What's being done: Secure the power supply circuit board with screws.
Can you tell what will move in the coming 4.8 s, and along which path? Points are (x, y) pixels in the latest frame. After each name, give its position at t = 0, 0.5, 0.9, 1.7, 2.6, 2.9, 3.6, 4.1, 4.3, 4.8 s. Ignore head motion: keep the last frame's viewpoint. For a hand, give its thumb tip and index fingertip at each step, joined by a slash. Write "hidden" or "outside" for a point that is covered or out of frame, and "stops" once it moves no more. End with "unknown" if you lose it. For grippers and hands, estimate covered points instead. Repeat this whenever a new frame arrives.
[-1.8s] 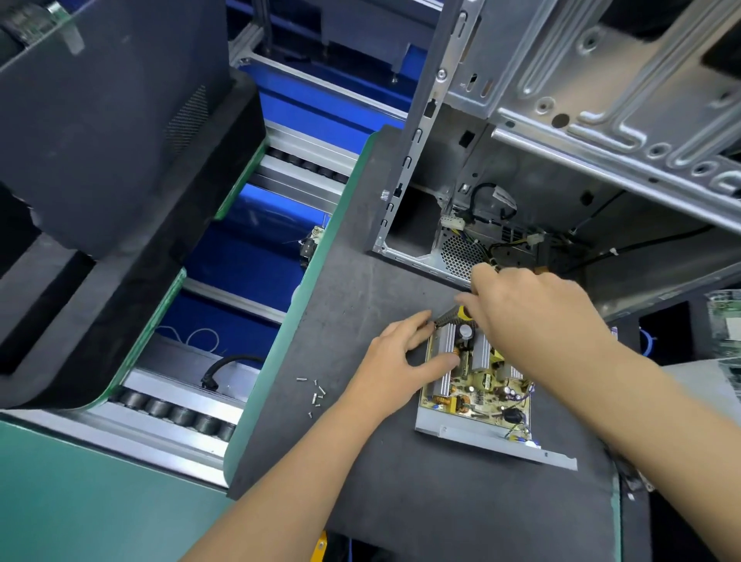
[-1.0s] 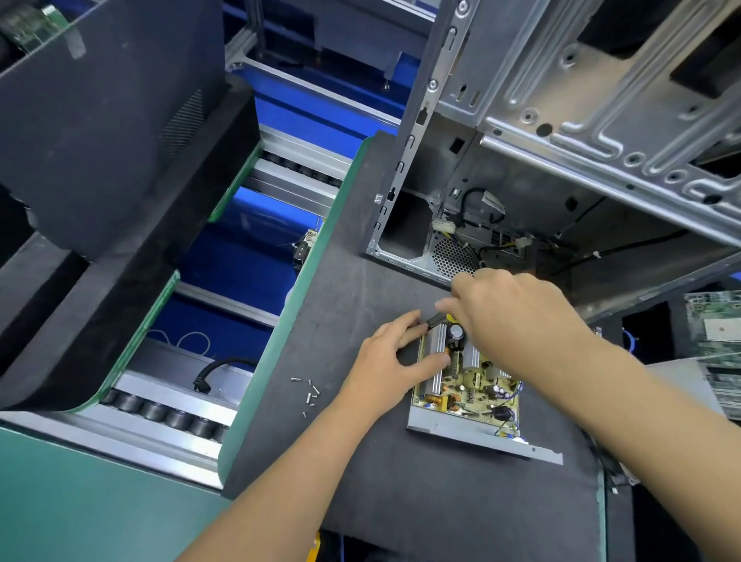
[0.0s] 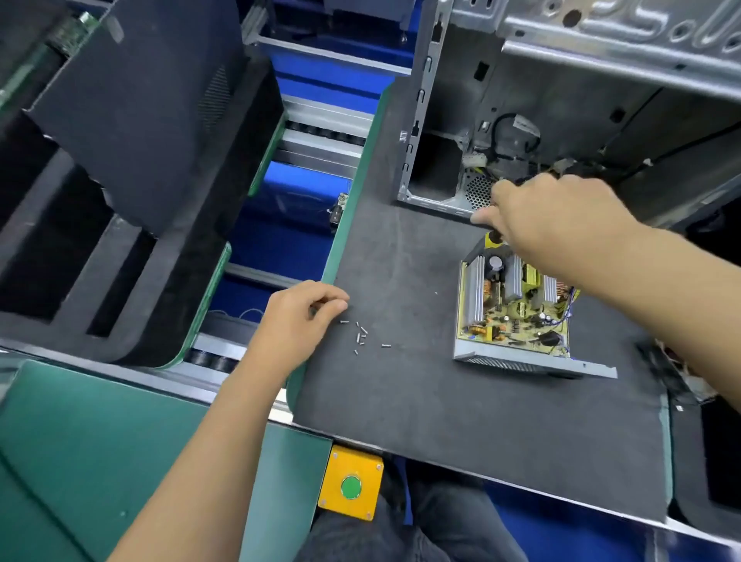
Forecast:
yellow and black screwdriver: (494, 238) (495, 228) (496, 240) (502, 238) (508, 246) (508, 246) (510, 248) (511, 248) (502, 271) (544, 278)
power supply circuit board in metal tray: (515, 311) (515, 311) (515, 311) (515, 311) (535, 315) (522, 324) (522, 324) (527, 310) (528, 321) (526, 321)
left hand: (338, 305)/(346, 302) (338, 325)/(344, 316) (343, 306)/(348, 309) (399, 308)/(404, 300) (528, 378)/(503, 234) (519, 384)/(456, 264) (465, 308)/(443, 263) (489, 359)/(477, 364) (504, 373)/(489, 380) (481, 380)/(481, 369)
right hand: (480, 208)/(513, 202) (503, 221)/(500, 210) (494, 217)/(521, 218) (486, 212)/(546, 208) (514, 221)/(489, 220) (527, 228)/(508, 217) (521, 238)/(512, 228) (513, 230)/(529, 231) (515, 269)/(514, 258) (594, 276)/(583, 267)

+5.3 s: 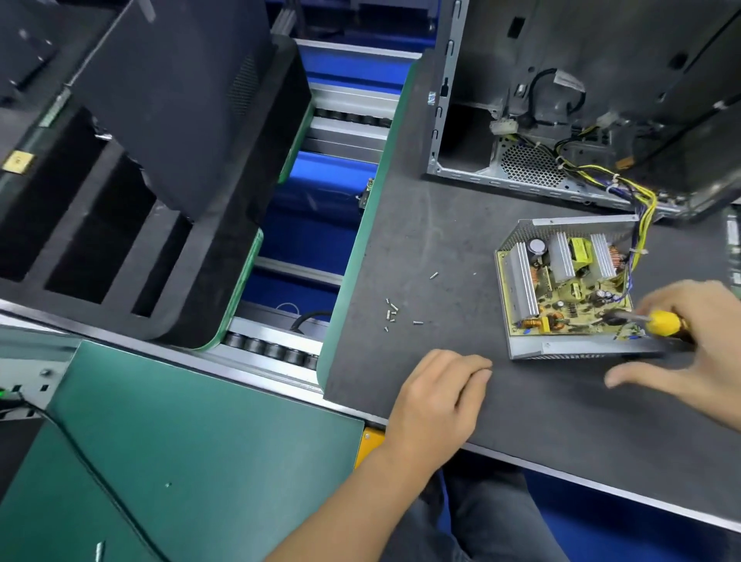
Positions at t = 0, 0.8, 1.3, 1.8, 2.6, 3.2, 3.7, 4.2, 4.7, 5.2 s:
yellow and black screwdriver: (662, 323) (532, 385) outside (665, 362) (691, 325) (665, 317) (684, 323) (682, 314) (682, 318) (702, 316)
power supply circuit board in metal tray: (570, 292) (550, 285) (559, 287) (557, 283) (532, 292) (544, 291) (539, 291) (541, 285) stops
left hand: (474, 364)/(476, 361) (400, 314)/(402, 305) (496, 241)/(494, 246) (387, 237)/(401, 254) (504, 264)/(521, 257) (377, 262)/(393, 270) (379, 320)/(385, 315) (397, 345)/(387, 308) (377, 304)/(384, 292) (382, 275)/(389, 270)
right hand: (604, 392)/(641, 333) (593, 360)/(566, 368) (684, 351)/(673, 353) (584, 370)/(618, 361) (627, 334)/(659, 353) (598, 335)/(610, 324) (610, 342)/(630, 349) (611, 267)/(640, 286) (618, 330)/(640, 347) (674, 310)/(664, 343)

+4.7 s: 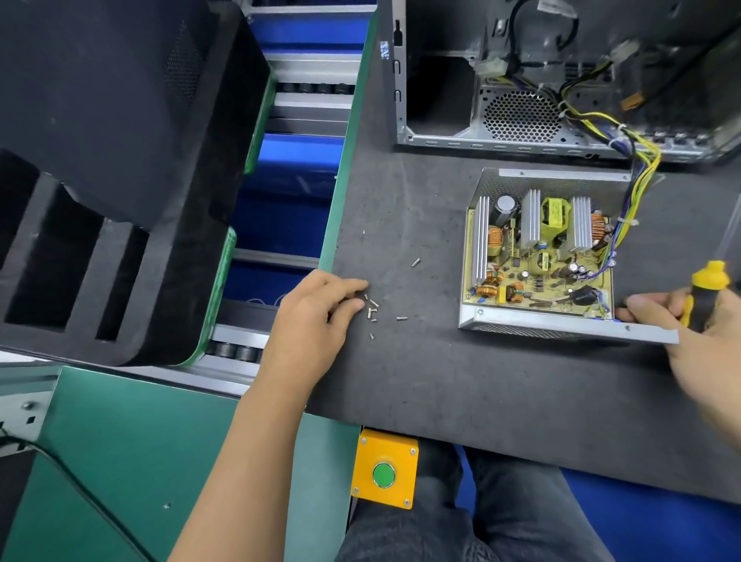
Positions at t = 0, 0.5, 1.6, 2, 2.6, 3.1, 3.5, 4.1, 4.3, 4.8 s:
yellow and black screwdriver: (709, 280) (735, 280) (723, 295) outside outside outside outside outside outside outside
small silver screw: (366, 297) hidden (650, 258) (634, 253) (639, 259) (628, 244) (633, 251) (713, 216) (678, 212) (666, 209)
left hand: (355, 301)/(362, 286) (354, 270)/(359, 265) (629, 259)/(652, 244) (635, 262)/(643, 243) (634, 264)/(650, 243) (614, 250)/(641, 225) (678, 266)/(651, 220) (605, 281)/(604, 287) (621, 284)/(601, 290) (618, 289)/(600, 289)
right hand: (633, 301)/(660, 316) (701, 277)/(688, 313) outside outside outside outside outside outside outside (729, 153)/outside

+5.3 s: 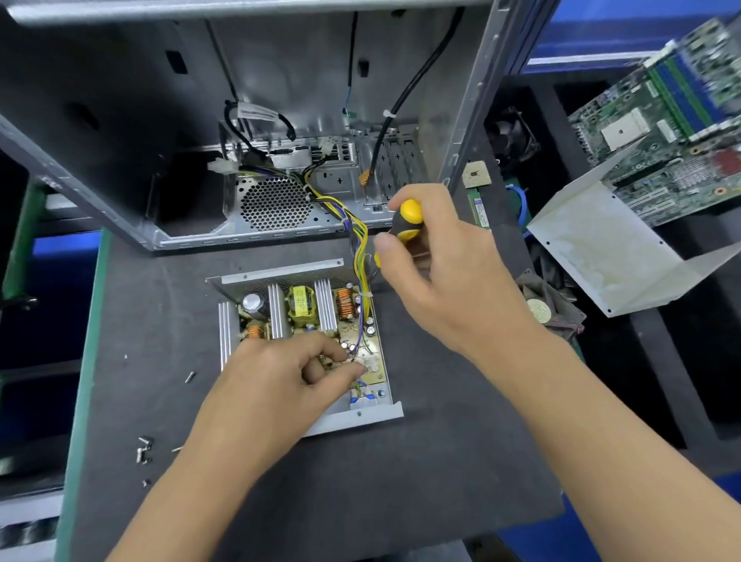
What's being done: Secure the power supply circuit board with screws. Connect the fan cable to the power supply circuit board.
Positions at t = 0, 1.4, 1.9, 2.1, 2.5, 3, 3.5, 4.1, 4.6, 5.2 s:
yellow and black screwdriver: (399, 232) (142, 321) (167, 251) (254, 252) (335, 306) (467, 419) (397, 473) stops
black cooling fan with cable: (546, 309) (546, 309) (546, 309) (546, 309) (546, 309) (546, 309) (587, 271) (292, 355) (229, 378) (257, 401)
left hand: (359, 366)/(343, 368) (200, 420)/(157, 395) (201, 419)/(156, 396) (198, 417)/(155, 396) (197, 415)/(160, 395) (188, 418)/(161, 395) (153, 413)/(151, 395) (249, 377)/(243, 263) (243, 394)/(224, 382) (270, 422)/(239, 390)
right hand: (379, 236)/(393, 215) (362, 249)/(396, 232) (347, 236)/(377, 234) (379, 242)/(367, 225) (390, 245)/(379, 236) (428, 368)/(456, 365) (594, 288)/(582, 292) (345, 284)/(307, 325) (350, 313)/(362, 231) (383, 242)/(386, 279)

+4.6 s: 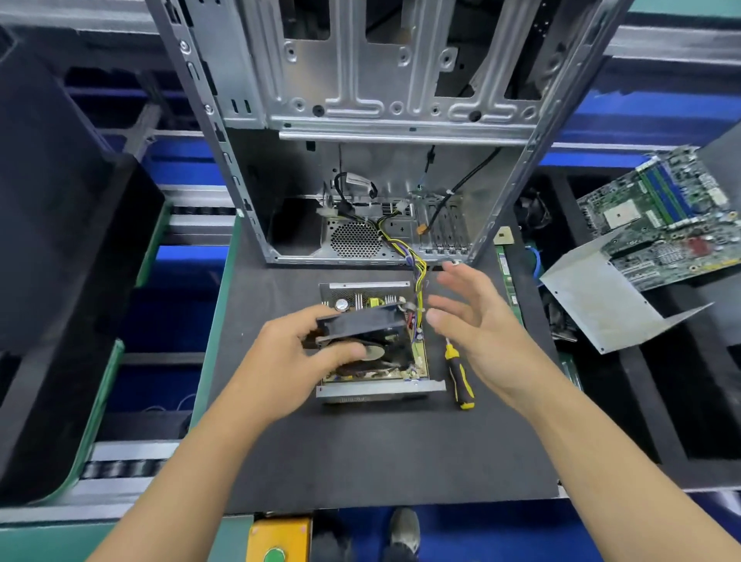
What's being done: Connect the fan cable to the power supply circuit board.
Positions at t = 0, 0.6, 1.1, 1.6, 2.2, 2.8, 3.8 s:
black cooling fan with cable: (364, 333) (365, 357) (369, 368) (375, 371) (385, 376) (387, 377) (375, 380)
left hand: (363, 347)/(363, 333) (362, 378)/(347, 353) (365, 363)/(357, 364) (372, 363)/(365, 370) (384, 396)/(378, 369) (383, 394)/(376, 366) (364, 391)/(360, 365)
right hand: (426, 310)/(438, 263) (451, 270)/(450, 293) (450, 309)/(450, 345) (445, 310)/(446, 348) (442, 341)/(431, 333) (443, 347)/(429, 351) (427, 359)/(423, 355)

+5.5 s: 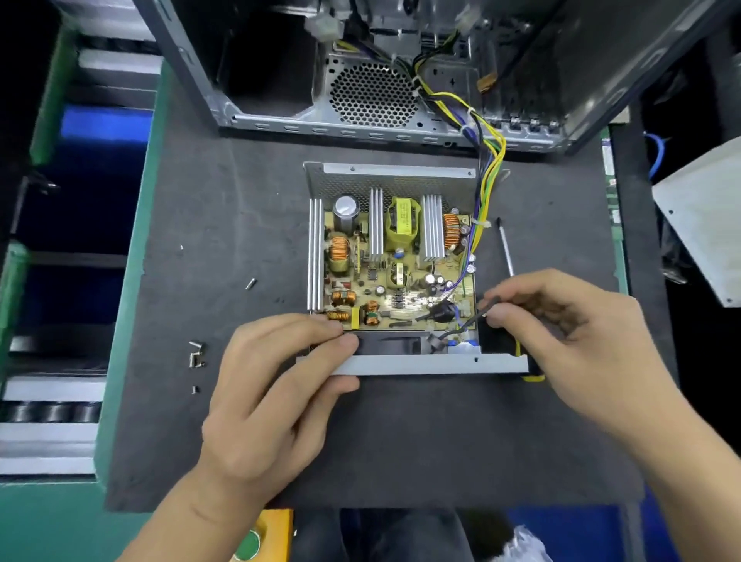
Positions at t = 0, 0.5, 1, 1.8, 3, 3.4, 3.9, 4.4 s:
power supply circuit board in metal tray: (394, 272) (390, 261) (373, 259) (396, 292) stops
black cooling fan with cable: (382, 344) (372, 324) (308, 330) (388, 367) stops
left hand: (345, 357)/(342, 324) (329, 325)/(342, 290) (260, 347)/(286, 307) (352, 376)/(351, 335) (362, 376)/(361, 336) stops
right hand: (492, 308)/(492, 300) (499, 297)/(501, 289) (494, 270)/(479, 271) (512, 310)/(506, 312) (469, 286)/(464, 281) (464, 290)/(457, 281) (462, 277)/(465, 289) (453, 282)/(450, 274)

